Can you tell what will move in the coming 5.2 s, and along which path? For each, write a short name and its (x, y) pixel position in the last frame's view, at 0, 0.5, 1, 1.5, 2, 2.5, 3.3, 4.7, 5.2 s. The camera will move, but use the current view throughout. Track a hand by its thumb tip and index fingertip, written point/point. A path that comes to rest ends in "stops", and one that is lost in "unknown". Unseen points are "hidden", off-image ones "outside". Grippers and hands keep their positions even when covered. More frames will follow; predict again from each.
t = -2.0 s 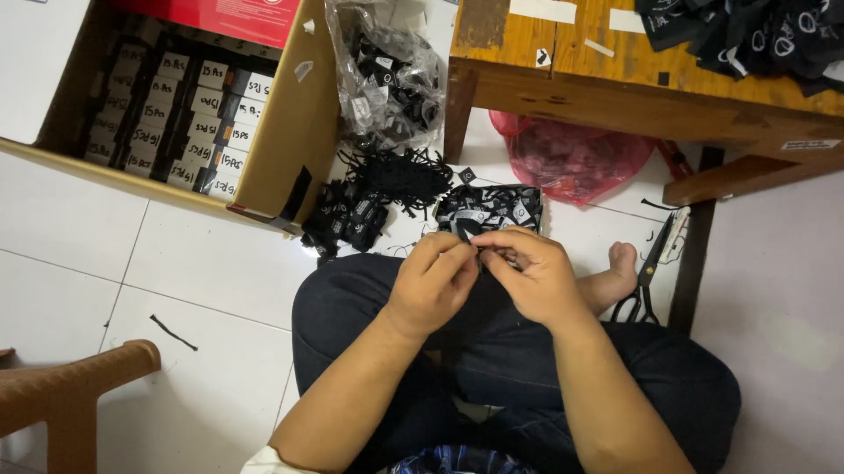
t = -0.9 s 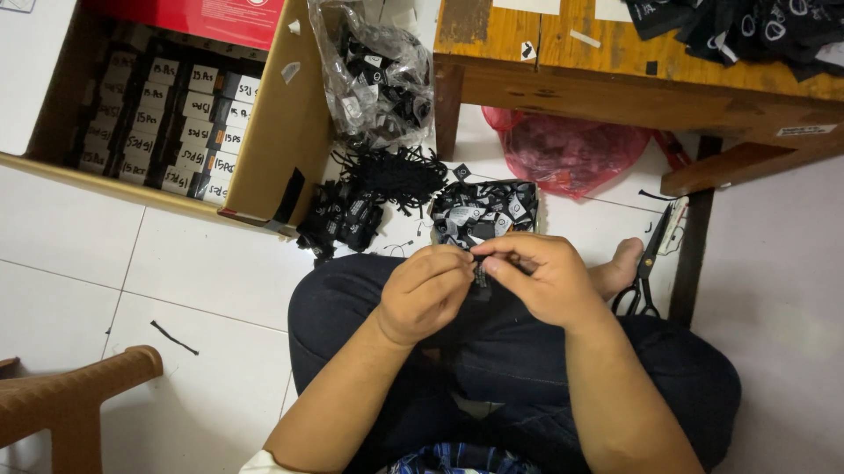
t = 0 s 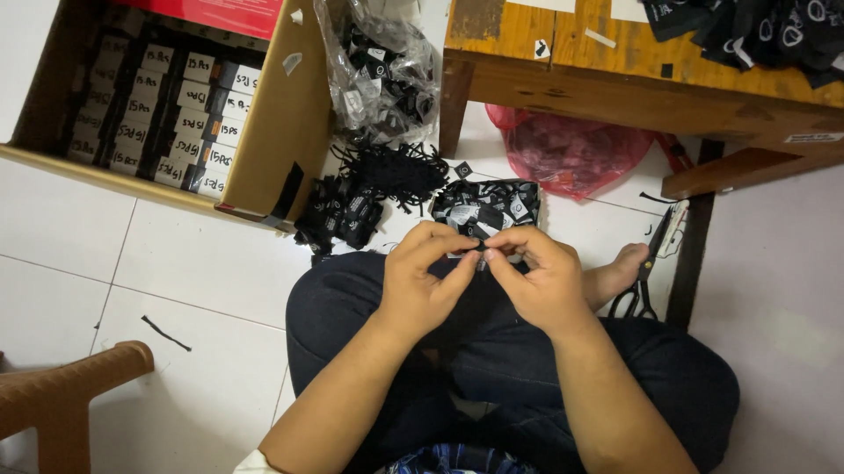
bundle of black fabric labels: (484, 242) (481, 251) (483, 245) (482, 242) (457, 230) (473, 239) (489, 241) (484, 242) (470, 251)
left hand: (474, 252)/(477, 244) (469, 256)/(473, 250) (472, 257)/(473, 251) (465, 249)/(464, 244) (449, 236)/(449, 229) (466, 254)/(458, 227) (468, 249)/(467, 233) (461, 244)/(474, 223) (458, 236)/(440, 219)
right hand: (487, 251)/(486, 241) (490, 255)/(481, 246) (487, 265)/(490, 256) (495, 263)/(500, 253) (508, 247)/(517, 238) (487, 246)/(461, 222) (506, 240)/(516, 249) (502, 232)/(507, 233) (533, 287)/(542, 285)

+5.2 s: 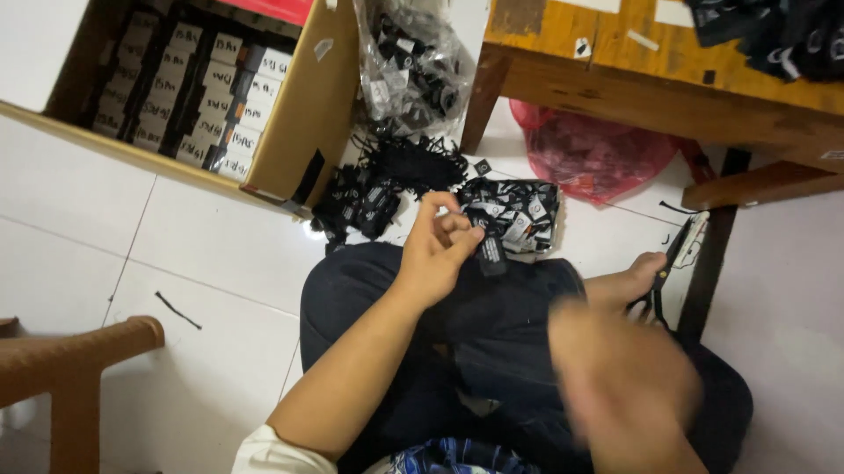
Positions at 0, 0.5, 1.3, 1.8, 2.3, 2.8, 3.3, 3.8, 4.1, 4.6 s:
bundle of black fabric labels: (489, 248) (500, 241) (497, 242) (499, 247) (494, 244) (496, 239) (422, 200) (343, 219) (343, 212) hidden
left hand: (479, 232)/(461, 214) (502, 259)/(497, 224) (500, 263)/(499, 237) (500, 265)/(496, 222) (491, 248)/(478, 198) (477, 238)/(472, 199) (415, 208)/(411, 183) (341, 223)/(343, 206) (343, 219)/(346, 202) (431, 212)/(434, 191)
right hand: (556, 287)/(566, 285) (759, 380)/(720, 342) (497, 253)/(505, 247) (499, 253)/(510, 253) (501, 247)/(508, 242) (499, 248)/(504, 247) (533, 217)/(537, 212) (515, 243)/(508, 231) (513, 248)/(509, 232) (497, 251)/(495, 237)

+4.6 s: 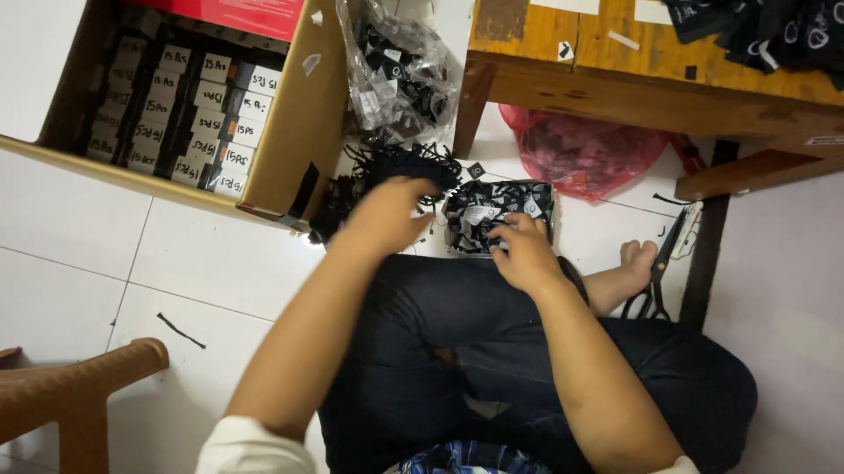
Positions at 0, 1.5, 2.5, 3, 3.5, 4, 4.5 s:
stack of black fabric labels: hidden (512, 200) (497, 183) (504, 177) (500, 179) (476, 165) (475, 173)
left hand: (428, 215)/(430, 194) (511, 194)/(509, 186) (491, 163)/(508, 168) (503, 169)/(514, 174) (498, 166)/(512, 173) (475, 154)/(484, 139) (472, 172)/(485, 132)
right hand: (495, 251)/(492, 236) (515, 214)/(518, 210) (606, 398)/(610, 422) unknown

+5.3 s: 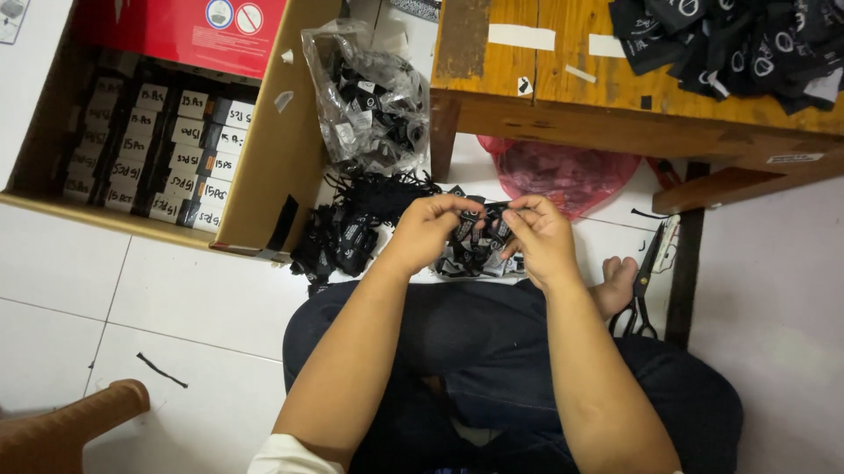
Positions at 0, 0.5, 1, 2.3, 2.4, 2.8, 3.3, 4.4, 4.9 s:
stack of black fabric labels: (466, 220) (479, 216) (481, 222) (464, 195) (459, 192) (458, 191) (453, 186) stops
left hand: (451, 220)/(478, 207) (477, 233)/(489, 209) (484, 230)/(486, 214) (457, 197)/(463, 185) (452, 194)/(458, 183) (460, 206)/(459, 187) (455, 203)/(452, 183) stops
right hand: (507, 214)/(512, 206) (525, 205)/(509, 199) (493, 234)/(497, 227) (503, 213)/(499, 216) (488, 233)/(492, 226) (475, 261)/(479, 251) (492, 244)/(489, 220) (505, 262)/(491, 248) (473, 259)/(480, 254)

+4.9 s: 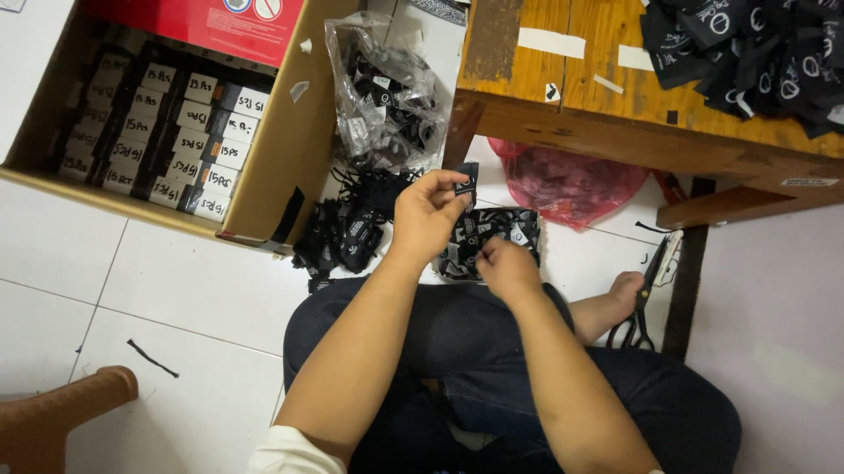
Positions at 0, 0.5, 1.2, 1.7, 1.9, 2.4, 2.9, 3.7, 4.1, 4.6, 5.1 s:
stack of black fabric labels: (466, 186) (469, 187) (485, 201) (501, 209) (500, 212) (474, 192) (470, 190) (487, 208) (494, 211) (476, 199) (472, 198)
black fabric label with white logo: hidden (510, 250) (506, 210) hidden hidden hidden hidden hidden hidden hidden hidden
left hand: (466, 201)/(466, 182) (470, 204)/(468, 182) (485, 219)/(486, 192) (491, 219)/(497, 201) (496, 226)/(499, 209) (474, 212)/(475, 192) (470, 209)/(470, 187) (488, 229)/(493, 204) (486, 231)/(497, 207) (472, 217)/(482, 202) (468, 214)/(481, 199)
right hand: (479, 260)/(486, 255) (515, 239)/(526, 243) (507, 228)/(519, 203) (502, 225)/(516, 200) (501, 226)/(513, 201) (476, 259)/(483, 240) (484, 250)/(482, 241) (506, 228)/(518, 204) (497, 231)/(506, 210) (495, 249)/(496, 235) (480, 259)/(482, 252)

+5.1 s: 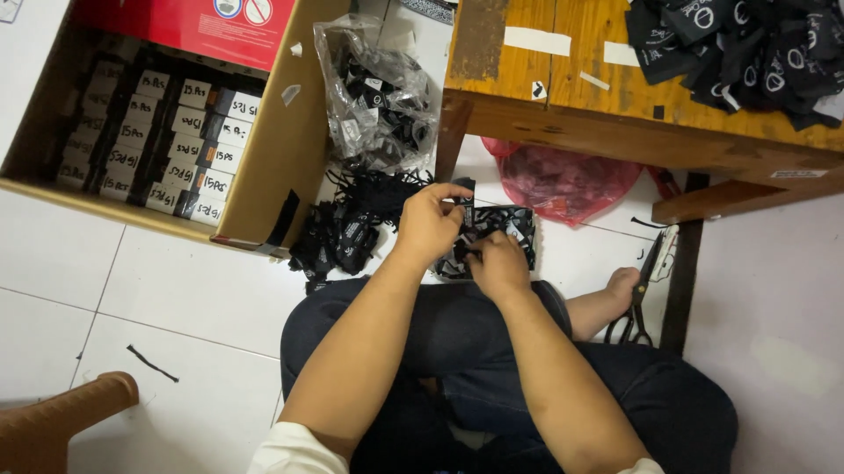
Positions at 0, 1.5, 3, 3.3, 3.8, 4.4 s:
stack of black fabric labels: (462, 198) (485, 217) (459, 195) (469, 200) (487, 215) (477, 206)
left hand: (458, 213)/(470, 198) (476, 230)/(488, 215) (458, 214)/(465, 196) (464, 224)/(475, 201) (476, 231)/(479, 206) (473, 225)/(481, 208)
right hand: (473, 259)/(475, 252) (496, 225)/(507, 219) (490, 239)/(491, 229) (498, 231)/(508, 204) (494, 225)/(510, 211) (505, 227)/(502, 218)

